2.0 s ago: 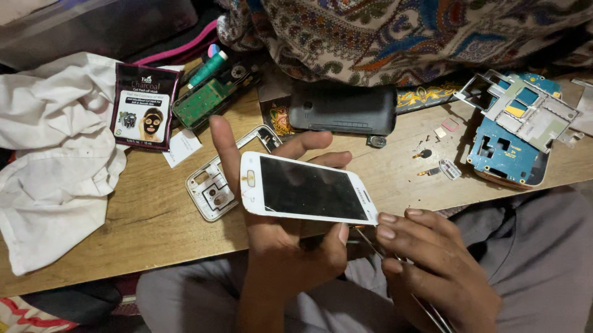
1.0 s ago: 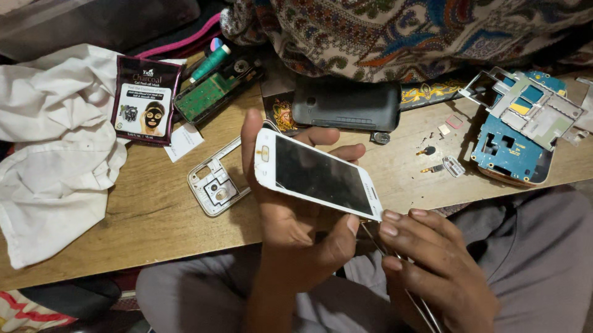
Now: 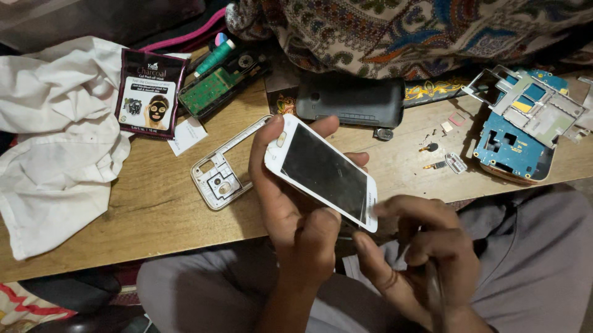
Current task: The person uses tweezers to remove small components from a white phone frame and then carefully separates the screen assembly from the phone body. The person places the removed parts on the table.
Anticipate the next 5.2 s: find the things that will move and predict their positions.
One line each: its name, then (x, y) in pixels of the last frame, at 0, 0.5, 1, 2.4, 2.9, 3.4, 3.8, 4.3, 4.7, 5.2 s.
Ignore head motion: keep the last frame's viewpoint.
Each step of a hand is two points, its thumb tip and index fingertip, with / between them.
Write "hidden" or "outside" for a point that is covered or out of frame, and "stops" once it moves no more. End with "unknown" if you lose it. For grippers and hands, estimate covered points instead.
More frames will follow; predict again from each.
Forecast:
white-bordered phone front glass: (322, 173) (335, 181) (330, 188) (312, 166) (304, 165) (306, 170) (305, 168) (343, 187) (364, 183) (348, 186)
LCD panel with orange flex cable: (325, 174) (337, 181) (332, 189) (312, 176) (302, 175) (305, 178) (304, 176) (339, 195) (361, 200) (347, 200)
metal tweezers: (434, 287) (437, 264) (431, 273) (460, 248) (440, 234) (409, 212) (421, 213) (472, 271) (489, 240) (476, 238)
left hand: (331, 200)/(275, 126) (330, 209)/(289, 127) (312, 201)/(289, 135) (282, 162)/(263, 133) (262, 160)/(263, 129) (261, 163)/(269, 129) (266, 164)/(261, 128) (366, 205)/(297, 151) (370, 213)/(321, 135) (351, 214)/(311, 153)
right hand: (362, 245)/(415, 249) (356, 232)/(403, 220) (349, 241)/(399, 224) (461, 253)/(451, 226) (426, 240)/(420, 221) (433, 215)/(401, 208) (459, 206)/(427, 215) (470, 271)/(462, 230) (464, 237)/(478, 227) (424, 214)/(457, 217)

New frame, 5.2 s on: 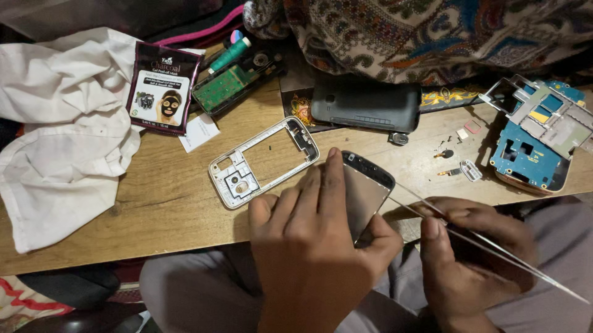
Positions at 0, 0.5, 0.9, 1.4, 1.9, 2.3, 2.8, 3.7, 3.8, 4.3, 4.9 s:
white-bordered phone front glass: (363, 188) (365, 192) (367, 193) (406, 248) (415, 247) (415, 249) (428, 257) (430, 251) (433, 251) (424, 248) (422, 244)
LCD panel with orange flex cable: (361, 202) (362, 208) (364, 210) (401, 267) (413, 263) (412, 266) (422, 278) (426, 276) (429, 274) (420, 273) (416, 268)
metal tweezers: (486, 245) (482, 265) (469, 268) (514, 262) (527, 266) (526, 277) (529, 288) (512, 297) (511, 296) (501, 289) (497, 288)
left hand: (365, 216)/(327, 153) (369, 227)/(333, 159) (370, 230)/(335, 159) (357, 175)/(442, 198) (356, 194)/(442, 219) (355, 185)/(444, 211) (398, 212)/(493, 237) (388, 189)/(468, 232) (394, 185)/(498, 230) (373, 198)/(453, 231) (370, 200)/(447, 224)
right hand: (434, 219)/(468, 223) (426, 230)/(453, 227) (417, 244)/(442, 237) (483, 255)/(509, 251) (524, 250)/(465, 232) (520, 249)/(505, 243) (536, 270)/(517, 259) (557, 285)/(495, 256) (551, 292)/(484, 262) (510, 275)/(472, 242) (531, 280)/(496, 251)

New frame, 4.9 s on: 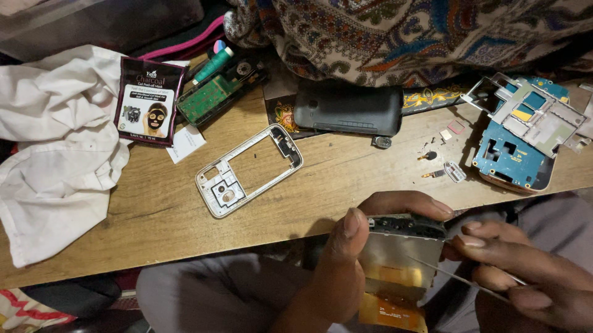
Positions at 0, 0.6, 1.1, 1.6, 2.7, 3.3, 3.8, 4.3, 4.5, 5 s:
white-bordered phone front glass: (402, 246) (411, 233) (374, 240) (392, 266) (329, 223) (331, 222) (344, 226) (338, 222) (342, 223) (351, 241)
LCD panel with orange flex cable: (397, 270) (408, 264) (388, 251) (404, 271) (325, 286) (318, 282) (307, 269) (308, 270) (327, 280) (411, 260)
metal tweezers: (486, 287) (538, 250) hidden hidden hidden hidden hidden hidden hidden (498, 248)
left hand: (348, 204)/(428, 225) (379, 198)/(468, 165) (340, 267)/(395, 210) (381, 293)/(410, 231) (260, 218)/(323, 177) (256, 213)/(319, 184) (267, 199)/(336, 193) (265, 202)/(329, 185) (285, 207)/(345, 184) (351, 216)/(360, 177)
right hand: (519, 278)/(485, 249) (557, 244)/(560, 230) (364, 286)/(404, 211) (401, 297)/(425, 252) (338, 316)/(346, 307) (325, 312)/(350, 308) (301, 322)/(299, 299) (318, 319)/(308, 298) (336, 296)/(325, 267) (437, 256)/(430, 240)

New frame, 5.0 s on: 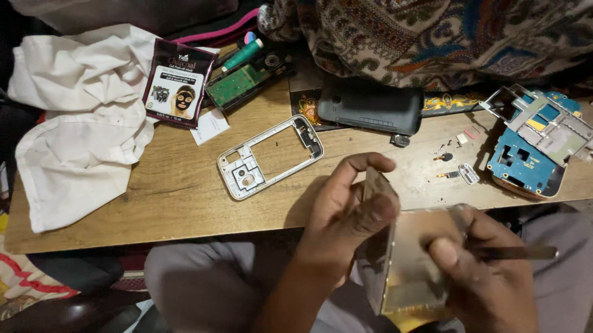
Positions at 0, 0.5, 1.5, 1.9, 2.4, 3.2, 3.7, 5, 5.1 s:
white-bordered phone front glass: (375, 231) (368, 231) (344, 173) (366, 137) stops
LCD panel with orange flex cable: (422, 259) (486, 262) (492, 233) (452, 219) (435, 226) (467, 218) (431, 191) (393, 176) (384, 177)
metal tweezers: (510, 253) (561, 257) (582, 242) (571, 255) (577, 254) (588, 252) hidden (531, 233) (556, 252)
left hand: (384, 204)/(387, 170) (355, 186)/(358, 177) (287, 186)/(307, 174) (373, 211)/(349, 178) (395, 226)/(400, 224) (395, 218)/(346, 162) (424, 236)/(405, 160) (374, 216)/(364, 155) (366, 217)/(356, 159)
right hand: (449, 256)/(441, 242) (513, 236)/(478, 231) (519, 217)/(501, 193) (498, 231)/(508, 220) (426, 297)/(442, 284) (506, 208)/(510, 200) (465, 197)/(481, 177) (546, 195)/(477, 205) (575, 212)/(486, 220)

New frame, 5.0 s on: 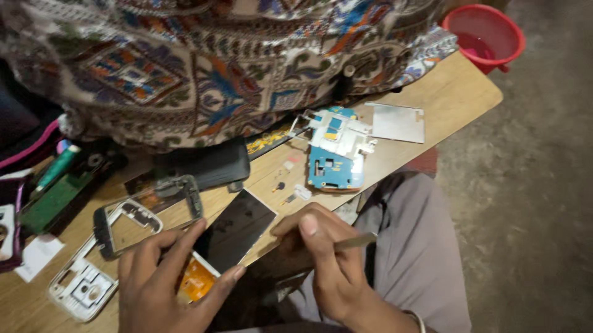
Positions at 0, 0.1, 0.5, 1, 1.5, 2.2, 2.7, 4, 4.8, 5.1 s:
LCD panel with orange flex cable: (234, 231) (234, 232) (236, 233) (245, 227) (243, 240) (244, 235) (246, 235) (242, 241) stops
metal tweezers: (320, 248) (335, 258) (328, 250) (303, 258) (296, 273) (286, 279) (274, 297) (307, 281) (322, 282) (324, 279)
left hand: (231, 275)/(198, 226) (230, 277)/(199, 229) (231, 284)/(191, 226) (234, 278)/(198, 220) (225, 294)/(203, 237) (233, 287)/(209, 232) (234, 287)/(210, 237) (251, 265)/(212, 231) stops
right hand: (311, 217)/(284, 239) (328, 225)/(291, 250) (307, 237)/(296, 238) (287, 257)/(296, 240) (280, 272)/(290, 266) (282, 270)/(280, 264) (280, 289)/(277, 286) (312, 281)/(317, 266) (302, 277)/(304, 261) (305, 275)/(308, 259)

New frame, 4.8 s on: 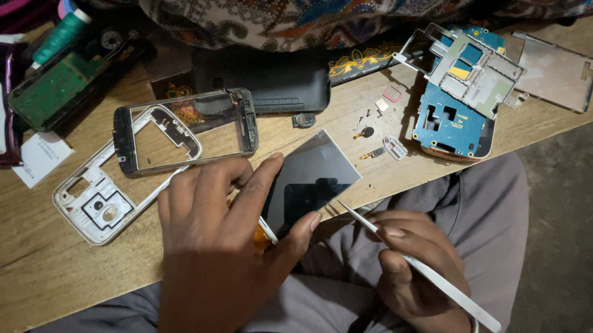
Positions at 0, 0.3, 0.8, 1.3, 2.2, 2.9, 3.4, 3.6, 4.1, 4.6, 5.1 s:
LCD panel with orange flex cable: (308, 185) (310, 183) (311, 183) (316, 191) (320, 192) (321, 193) (326, 195) (325, 195) (324, 198) (328, 196) (323, 196)
metal tweezers: (417, 265) (415, 260) (414, 260) (383, 276) (449, 240) (443, 276) (424, 263) (435, 265) (454, 259) (435, 233) (440, 245)
left hand: (314, 218)/(270, 160) (318, 217)/(271, 159) (320, 217)/(269, 160) (329, 224)/(280, 163) (324, 232)/(286, 168) (327, 234)/(288, 169) (338, 233)/(290, 166) (337, 232)/(289, 167) (332, 233)/(287, 170) (326, 235)/(287, 171) (326, 242)/(284, 168)
right hand: (383, 250)/(391, 230) (385, 247)/(393, 228) (382, 246)/(397, 233) (347, 255)/(368, 248) (386, 221)/(435, 213) (362, 232)/(399, 249) (378, 236)/(412, 241) (389, 235)/(425, 234) (426, 231)/(433, 213) (373, 196)/(419, 202) (378, 208)/(429, 215)

